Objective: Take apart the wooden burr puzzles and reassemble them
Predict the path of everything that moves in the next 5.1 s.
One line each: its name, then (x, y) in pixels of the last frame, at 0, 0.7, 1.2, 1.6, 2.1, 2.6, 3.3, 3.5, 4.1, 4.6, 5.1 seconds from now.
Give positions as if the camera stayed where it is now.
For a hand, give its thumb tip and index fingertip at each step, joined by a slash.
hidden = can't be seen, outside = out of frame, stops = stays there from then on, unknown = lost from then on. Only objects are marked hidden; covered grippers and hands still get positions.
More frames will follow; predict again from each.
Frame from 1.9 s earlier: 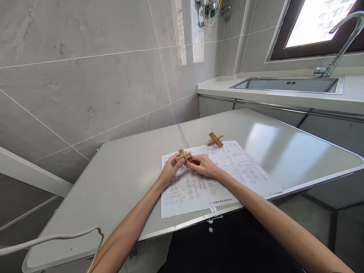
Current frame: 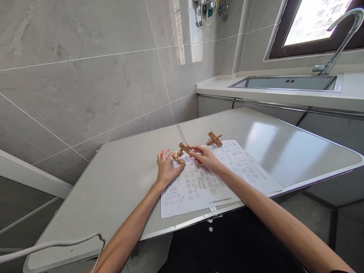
small pale wooden burr puzzle: (181, 155) (181, 152) (182, 153) (181, 153) (178, 158) (177, 159) (182, 159) (182, 159) (180, 161) (181, 163) (171, 158)
left hand: (184, 164)/(179, 155) (182, 158)/(181, 156) (180, 157)/(181, 156) (181, 157)/(181, 157) (174, 155)/(171, 157) (172, 161)/(170, 164) (182, 167)/(177, 161) (186, 170)/(178, 155) (185, 168)/(175, 156) (186, 168)/(182, 158) (176, 160)/(170, 153)
right hand: (190, 153)/(188, 150) (190, 153)/(188, 151) (189, 156)/(188, 160) (189, 157)/(189, 161) (189, 153)/(190, 155) (192, 157)/(193, 157) (190, 159)/(192, 160) (189, 160)/(191, 160) (188, 161)/(190, 162) (187, 162)/(187, 166) (187, 162)/(187, 167)

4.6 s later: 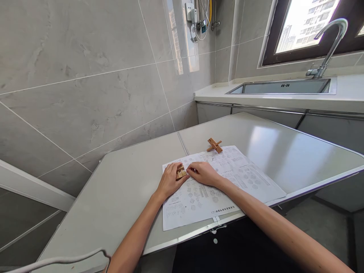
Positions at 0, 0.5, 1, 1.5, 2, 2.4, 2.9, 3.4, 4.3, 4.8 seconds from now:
small pale wooden burr puzzle: (181, 173) (172, 167) (166, 166) stops
brown wooden slat with straight slot: (214, 146) (214, 146) (214, 146) (214, 146) (214, 144) (214, 143) (210, 141) (188, 163) (184, 170) (184, 169)
left hand: (188, 176)/(184, 165) (178, 168)/(172, 161) (183, 171)/(183, 165) (188, 177)/(189, 176) (189, 178)/(190, 178) (189, 178)/(190, 178) (188, 177)/(190, 177) (190, 175)/(179, 158) (192, 178)/(181, 159) (192, 178)/(181, 160)
right hand: (189, 170)/(189, 174) (189, 170)/(189, 174) (189, 170)/(190, 175) (192, 162)/(192, 161) unknown

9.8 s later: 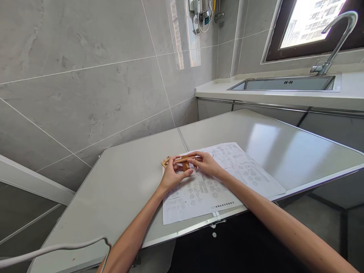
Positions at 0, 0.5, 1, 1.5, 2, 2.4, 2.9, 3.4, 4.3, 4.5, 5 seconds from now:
brown wooden slat with T-shaped notch: (187, 159) (185, 158) (184, 157) (185, 155) (194, 150) (193, 156) (191, 158) (190, 160) (190, 160) (193, 162) (193, 162)
brown wooden slat with notched slot: hidden hidden hidden (188, 165) (186, 164) (182, 160) (182, 160) (181, 160) (182, 160) (183, 160) (187, 164)
left hand: (191, 170)/(181, 157) (191, 168)/(184, 158) (191, 168)/(186, 158) (195, 173)/(186, 159) (187, 163)/(184, 158) (172, 154)/(179, 160) (171, 154)/(180, 157) (169, 154)/(179, 157) (170, 154)/(179, 157) (171, 154)/(180, 157) (178, 158)/(183, 158)
right hand: (188, 160)/(186, 157) (189, 158)/(187, 156) (190, 158)/(187, 154) (191, 156)/(188, 152) (197, 149)/(197, 153) (195, 155)/(197, 156) (194, 159)/(195, 160) (193, 161)/(193, 163) (193, 160)/(193, 160) (193, 156)/(192, 157) (186, 166)/(183, 158)

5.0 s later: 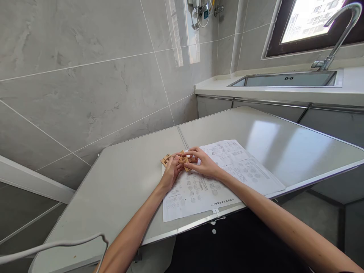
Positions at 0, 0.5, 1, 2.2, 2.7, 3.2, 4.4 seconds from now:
brown wooden slat with straight slot: (181, 161) (182, 161) (184, 162) (186, 162) (194, 172) stops
brown wooden slat with T-shaped notch: (193, 160) (193, 160) (193, 160) (193, 160) (193, 160) (189, 165) (190, 167)
brown wooden slat with notched slot: (186, 162) (187, 162) (187, 161) (195, 148) (192, 152) (191, 152) (189, 161)
left hand: (178, 156)/(182, 155) (177, 156)/(184, 154) (182, 159)/(185, 156) (187, 164)/(187, 158) (194, 171)/(195, 170) (192, 170)/(193, 166) (197, 176)/(192, 161)
right hand: (185, 163)/(182, 156) (188, 166)/(182, 157) (188, 164)/(183, 161) (196, 150)/(197, 157) (193, 154)/(194, 160) (193, 155)/(194, 161) (192, 158)/(190, 160)

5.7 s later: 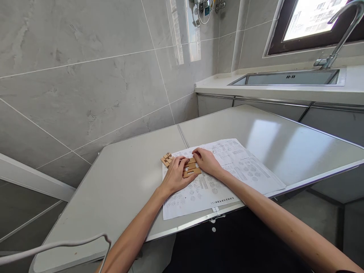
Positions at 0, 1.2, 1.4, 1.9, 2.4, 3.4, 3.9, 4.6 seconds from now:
brown wooden slat with T-shaped notch: (190, 167) (181, 170) stops
brown wooden slat with notched slot: (191, 161) (179, 164) stops
left hand: (197, 175)/(192, 160) (174, 155)/(175, 155) (160, 152)/(162, 153) (157, 153)/(159, 154) (159, 152)/(161, 154) (159, 151)/(160, 156) (157, 154)/(153, 165) (162, 151)/(160, 159)
right hand: (196, 154)/(193, 156) (192, 158)/(188, 159) (193, 158)/(188, 159) (193, 158)/(190, 161) (194, 159)/(190, 161) (193, 145)/(191, 148) (194, 148)/(191, 150) (195, 149)/(192, 152)

